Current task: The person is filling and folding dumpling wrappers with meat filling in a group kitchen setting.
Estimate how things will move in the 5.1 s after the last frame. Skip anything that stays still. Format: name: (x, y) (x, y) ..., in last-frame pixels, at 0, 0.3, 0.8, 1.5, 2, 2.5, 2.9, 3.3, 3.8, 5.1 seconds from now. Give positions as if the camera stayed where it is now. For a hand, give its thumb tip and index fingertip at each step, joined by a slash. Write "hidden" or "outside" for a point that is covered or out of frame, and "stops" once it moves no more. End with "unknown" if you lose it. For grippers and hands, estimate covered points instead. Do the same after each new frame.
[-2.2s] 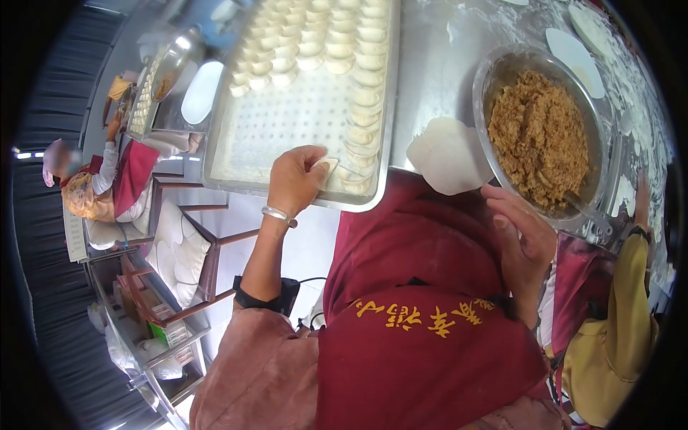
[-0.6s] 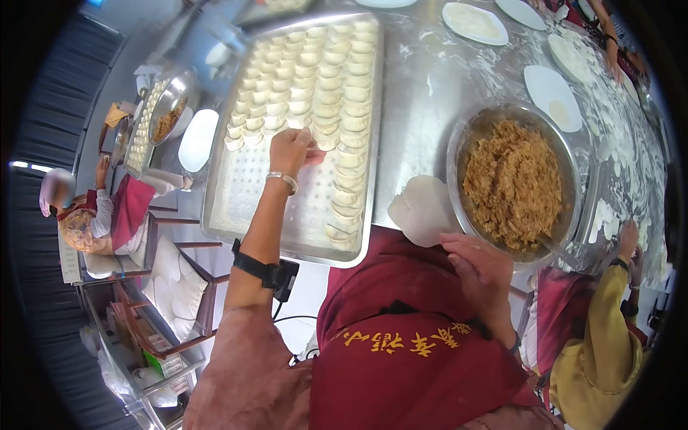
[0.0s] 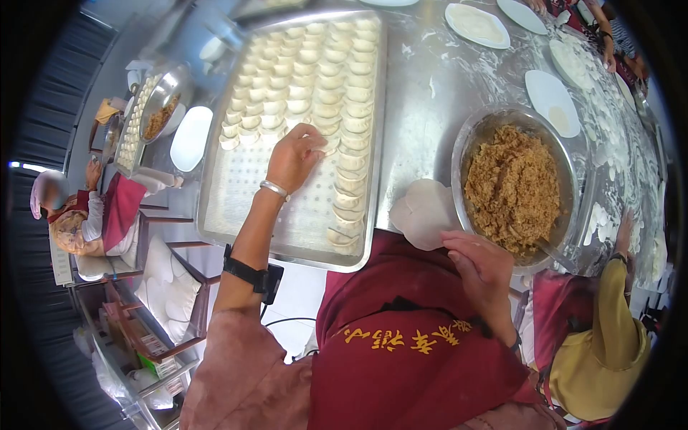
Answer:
round dumpling wrapper: (426, 214) (426, 214) (426, 214) (426, 214) (437, 215) (431, 214) (433, 217) (424, 210) (416, 207) (445, 242)
metal filling spatula: (556, 255) (556, 255) (556, 255) (556, 255) (556, 255) (556, 255) (556, 255) (556, 255) (555, 250) (569, 236)
left hand: (317, 155)/(324, 145) (317, 146)/(320, 138) (317, 143)/(322, 137) (441, 231)/(450, 210) (444, 227)/(446, 215) (423, 212)/(428, 193) (425, 206)/(435, 189) (428, 208)/(431, 200) (427, 208)/(431, 192) (457, 246)/(468, 232)
right hand: (451, 251)/(451, 241) (451, 251)/(450, 240) (457, 252)/(454, 242) (492, 276)/(491, 268) (501, 288)/(502, 277) (534, 283)/(534, 272) (553, 282)/(552, 272) (575, 276)/(586, 267) (559, 252)/(562, 246) (587, 247)/(584, 240)

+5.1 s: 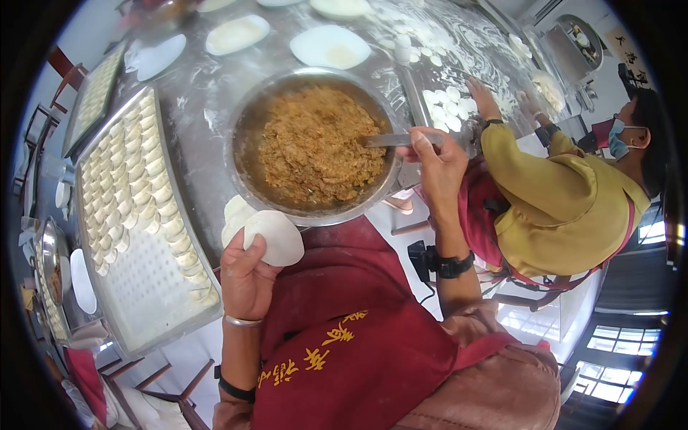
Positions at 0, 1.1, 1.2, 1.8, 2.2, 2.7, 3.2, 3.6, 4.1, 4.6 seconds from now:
round dumpling wrapper: (273, 238) (281, 240) (285, 240) (281, 242) (284, 242) (288, 243) (290, 248) (291, 245) (286, 247) (282, 249)
metal filling spatula: (396, 140) (397, 137) (387, 162) (385, 168) (393, 127) (371, 174) (385, 119) (363, 173) (390, 139) (390, 142)
left hand: (259, 236)/(269, 216) (267, 236)/(278, 215) (269, 235)/(280, 215) (267, 236)/(277, 215) (269, 239)/(280, 219) (274, 239)/(285, 219) (273, 243)/(286, 223) (277, 242)/(289, 222) (271, 243)/(282, 221) (268, 247)/(279, 226)
right hand: (418, 133)/(413, 130) (418, 155)/(415, 146) (400, 173)/(397, 163) (398, 176)/(395, 165) (413, 119)/(410, 119) (384, 187)/(380, 180) (403, 111)/(400, 109) (374, 182)/(370, 175) (408, 131)/(405, 133) (410, 137)/(407, 132)

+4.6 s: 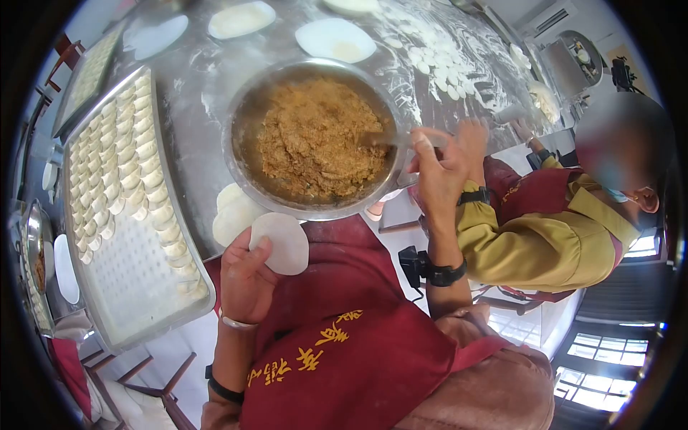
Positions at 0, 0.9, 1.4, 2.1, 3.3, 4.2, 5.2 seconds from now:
round dumpling wrapper: (279, 243) (285, 220) (285, 217) (280, 181) (270, 214) (283, 211) (286, 220)
metal filling spatula: (394, 140) (399, 149) (390, 152) (366, 158) (330, 184) (411, 168) (392, 171)
left hand: (266, 240)/(277, 218) (266, 218)/(282, 195) (265, 212)/(282, 191) (243, 172)/(275, 149) (224, 201)/(264, 181) (237, 200)/(276, 182) (303, 239)/(294, 190)
right hand: (417, 136)/(414, 131) (420, 147)/(415, 146) (412, 148)/(406, 145) (404, 162)/(392, 151) (368, 170)/(358, 166) (438, 165)/(435, 163) (300, 226)/(298, 208)

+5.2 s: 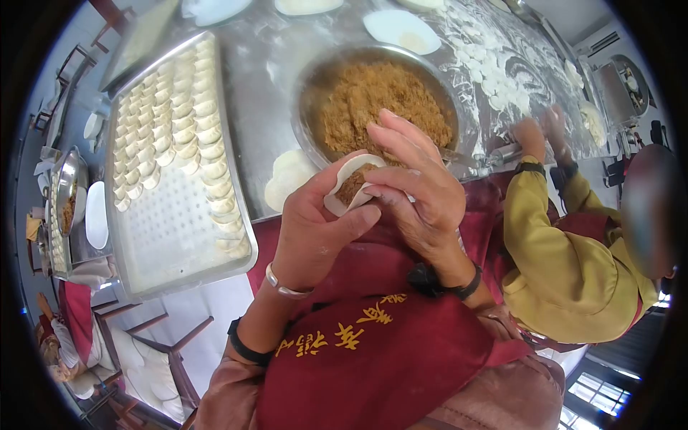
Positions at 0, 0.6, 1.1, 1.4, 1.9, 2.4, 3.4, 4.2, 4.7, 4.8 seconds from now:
round dumpling wrapper: (356, 183) (329, 141) (340, 145) (339, 153) (341, 159) (341, 168) (342, 178) (342, 161) (350, 172) (354, 176)
left hand: (370, 204)/(365, 158) (321, 146)/(321, 118) (331, 160)/(324, 127) (344, 166)/(335, 130) (334, 167)/(330, 133) (348, 178)/(344, 144) (338, 188)/(343, 146) (344, 175)/(337, 132) (353, 184)/(352, 141) (353, 191)/(351, 151)
right hand: (369, 190)/(371, 172) (359, 154)/(370, 114) (358, 150)/(357, 131) (363, 153)/(363, 134) (354, 163)/(354, 138) (359, 164)/(362, 155) (355, 176)/(349, 151) (358, 165)/(358, 148) (353, 179)/(349, 133) (349, 188)/(340, 150)

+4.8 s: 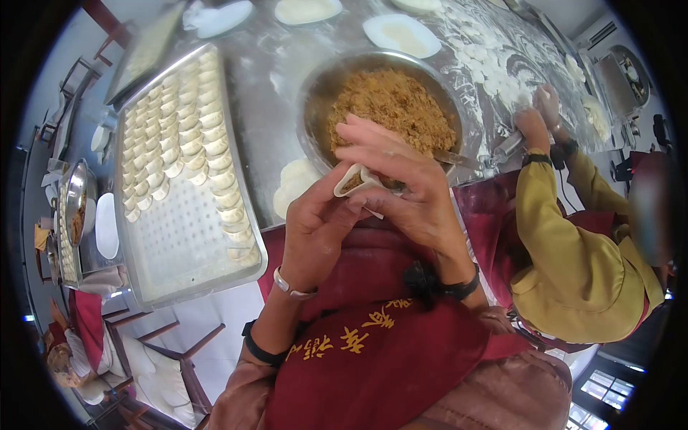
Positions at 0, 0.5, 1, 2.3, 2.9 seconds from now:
round dumpling wrapper: (358, 184) (356, 189) (351, 193) (356, 198) (366, 231)
left hand: (358, 198)/(355, 159) (354, 197)/(358, 157) (355, 195)/(350, 154) (353, 209)/(344, 160) (360, 218)/(358, 175)
right hand: (354, 196)/(344, 160) (348, 202)/(346, 171) (349, 194)/(348, 179) (345, 197)/(339, 181) (350, 235)/(347, 212)

